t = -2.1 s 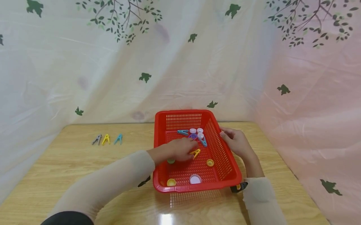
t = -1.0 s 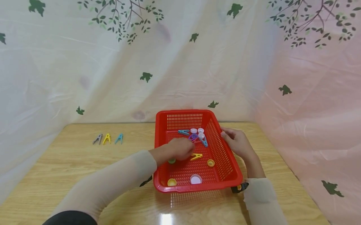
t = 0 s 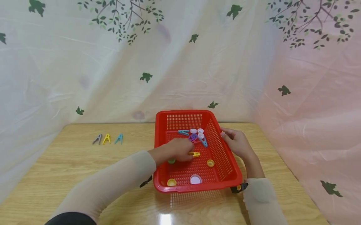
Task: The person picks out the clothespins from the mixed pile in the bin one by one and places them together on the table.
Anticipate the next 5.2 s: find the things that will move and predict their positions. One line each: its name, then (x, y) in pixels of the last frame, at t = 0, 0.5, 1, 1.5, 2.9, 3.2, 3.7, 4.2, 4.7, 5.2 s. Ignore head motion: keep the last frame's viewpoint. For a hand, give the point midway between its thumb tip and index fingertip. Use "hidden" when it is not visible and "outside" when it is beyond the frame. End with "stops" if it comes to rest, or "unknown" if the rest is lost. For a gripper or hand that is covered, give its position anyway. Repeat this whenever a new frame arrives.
yellow clothespin: (195, 154) (196, 145) (179, 125) (147, 118) (84, 136) (85, 137) stops
left hand: (192, 157) (193, 149) (177, 131) (147, 124) (83, 140) (85, 140) (84, 139) (89, 128) (130, 118) (163, 114)

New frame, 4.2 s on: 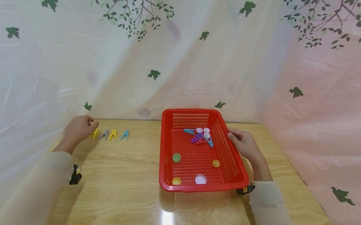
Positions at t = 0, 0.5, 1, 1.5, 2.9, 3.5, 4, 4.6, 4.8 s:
purple clothespin: (196, 138) (196, 138) (196, 138) (196, 138) (197, 139) (191, 147) (192, 149) (192, 150) (193, 152)
left hand: (96, 123) (137, 115) (170, 113) (195, 126) (198, 150) stops

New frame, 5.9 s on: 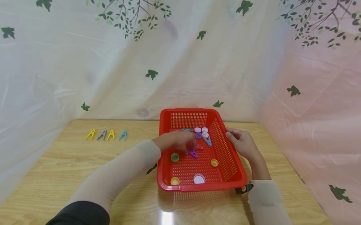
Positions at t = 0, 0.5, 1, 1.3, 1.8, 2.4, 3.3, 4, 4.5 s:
purple clothespin: (193, 154) (193, 151) (193, 141) (191, 130) (177, 115) (148, 117) (99, 132) (78, 147) (78, 151)
left hand: (193, 152) (192, 152) (191, 142) (189, 131) (175, 118) (148, 120) (99, 136) (78, 151) (78, 155)

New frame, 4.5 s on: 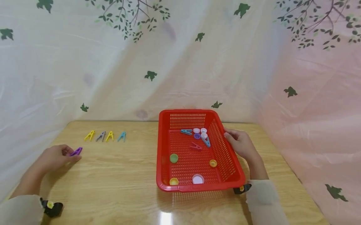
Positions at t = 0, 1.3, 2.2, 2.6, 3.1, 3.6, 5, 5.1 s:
purple clothespin: (77, 152) (83, 146) stops
left hand: (77, 156) (84, 150) (108, 123) (142, 118) (171, 126) (188, 138) (193, 149) (193, 150)

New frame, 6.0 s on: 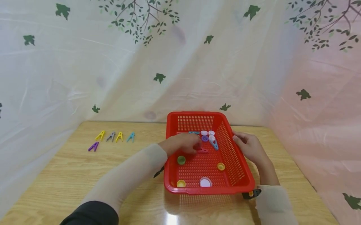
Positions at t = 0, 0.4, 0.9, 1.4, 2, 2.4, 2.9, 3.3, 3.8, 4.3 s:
pinkish-red clothespin: (202, 151) (203, 147) (202, 139) (191, 126) (159, 120) (136, 122) (120, 129) (109, 134) (106, 140) (105, 144)
left hand: (200, 151) (201, 149) (200, 140) (187, 129) (157, 125) (135, 126) (120, 133) (109, 138) (106, 144) (104, 149)

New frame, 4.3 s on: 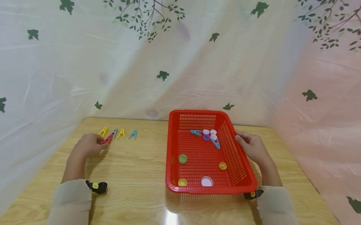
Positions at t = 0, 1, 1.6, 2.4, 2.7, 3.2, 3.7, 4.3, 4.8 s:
blue clothespin: (196, 133) (196, 133) (196, 133) (196, 133) (196, 133) (196, 133) (196, 133) (196, 133) (195, 143)
left hand: (107, 145) (107, 146) (114, 131) (147, 117) (165, 114) (186, 121) (199, 127) (200, 136) (199, 143)

